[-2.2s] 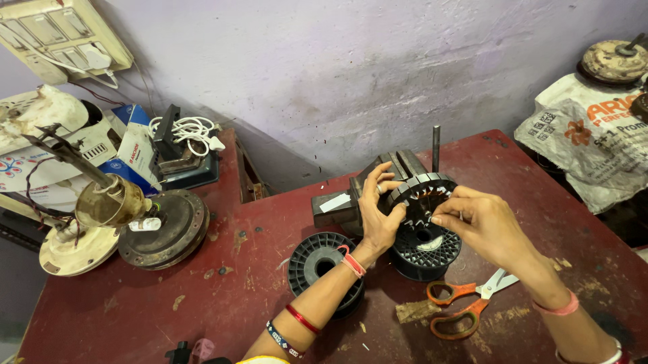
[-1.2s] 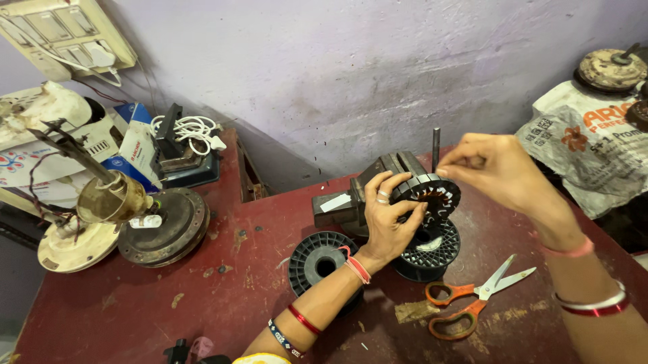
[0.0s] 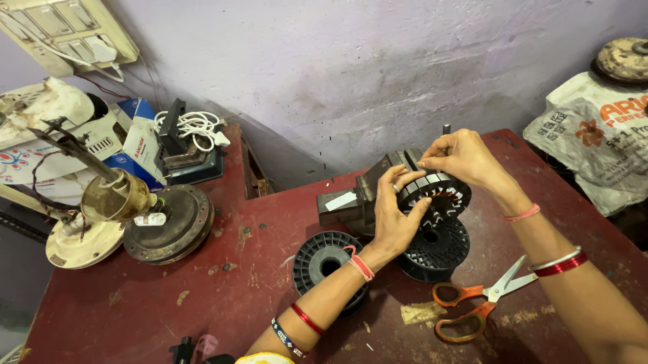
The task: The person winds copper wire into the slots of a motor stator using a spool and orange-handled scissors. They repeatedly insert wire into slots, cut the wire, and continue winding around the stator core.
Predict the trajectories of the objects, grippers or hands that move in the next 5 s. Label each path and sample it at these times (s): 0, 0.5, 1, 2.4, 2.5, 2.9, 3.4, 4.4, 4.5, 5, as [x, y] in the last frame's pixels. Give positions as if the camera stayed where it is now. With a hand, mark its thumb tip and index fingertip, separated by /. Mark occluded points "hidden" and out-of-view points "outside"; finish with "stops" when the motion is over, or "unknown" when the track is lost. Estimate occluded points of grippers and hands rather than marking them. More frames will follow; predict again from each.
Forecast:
thin copper wire: [418, 167] [427, 164] [439, 165] [445, 208] [445, 210] [441, 216] [442, 228] [454, 208] [451, 196] [412, 173]
left hand: [429, 199]/[404, 164] [427, 207]/[399, 160] [420, 210]/[403, 160] [429, 201]/[404, 160] [430, 199]/[403, 160] [430, 196]/[398, 161] [429, 198]/[407, 164] [437, 214]/[433, 209] [435, 211]/[430, 207] [431, 206]/[424, 204]
right hand: [424, 163]/[426, 158] [431, 159]/[434, 156] [444, 161]/[448, 155] [453, 212]/[454, 203] [452, 214]/[453, 205] [448, 221]/[449, 212] [449, 233]/[450, 227] [466, 209]/[467, 200] [462, 195]/[464, 184] [417, 170]/[419, 163]

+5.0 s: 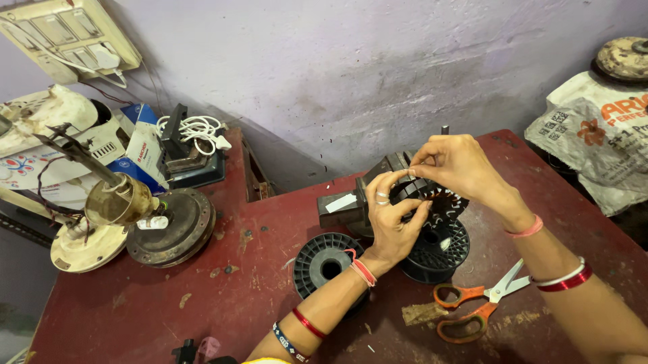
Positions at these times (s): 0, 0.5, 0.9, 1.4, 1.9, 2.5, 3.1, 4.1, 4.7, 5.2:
thin copper wire: [410, 173] [413, 171] [418, 168] [432, 166] [441, 179] [443, 213] [439, 231] [419, 166] [410, 171] [419, 169]
left hand: [429, 205]/[422, 203] [430, 201]/[398, 181] [426, 207]/[396, 164] [422, 212]/[400, 161] [421, 214]/[400, 159] [417, 209]/[395, 163] [437, 216]/[437, 205] [431, 208]/[424, 208] [433, 208]/[426, 205] [426, 211]/[395, 168]
right hand: [415, 170]/[417, 163] [420, 168]/[420, 161] [424, 165]/[425, 159] [436, 163]/[439, 155] [446, 177]/[448, 172] [450, 216]/[450, 209] [443, 235]/[445, 229] [422, 162]/[426, 156] [415, 170]/[415, 162] [425, 166]/[427, 160]

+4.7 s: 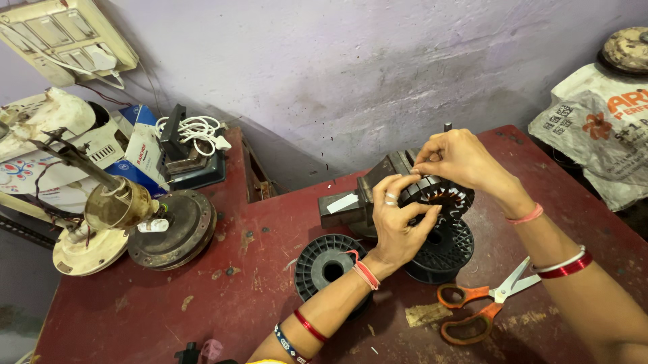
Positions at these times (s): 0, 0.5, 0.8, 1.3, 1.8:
thin copper wire: [414, 172] [423, 169] [431, 168] [439, 174] [449, 187]
left hand: [438, 210]/[430, 207] [431, 212]/[398, 169] [430, 209]/[400, 164] [431, 211]/[406, 162] [432, 215]/[410, 163]
right hand: [419, 170]/[419, 162] [429, 166]/[431, 159] [436, 166]/[441, 160] [445, 171]/[452, 165] [458, 186]/[459, 181]

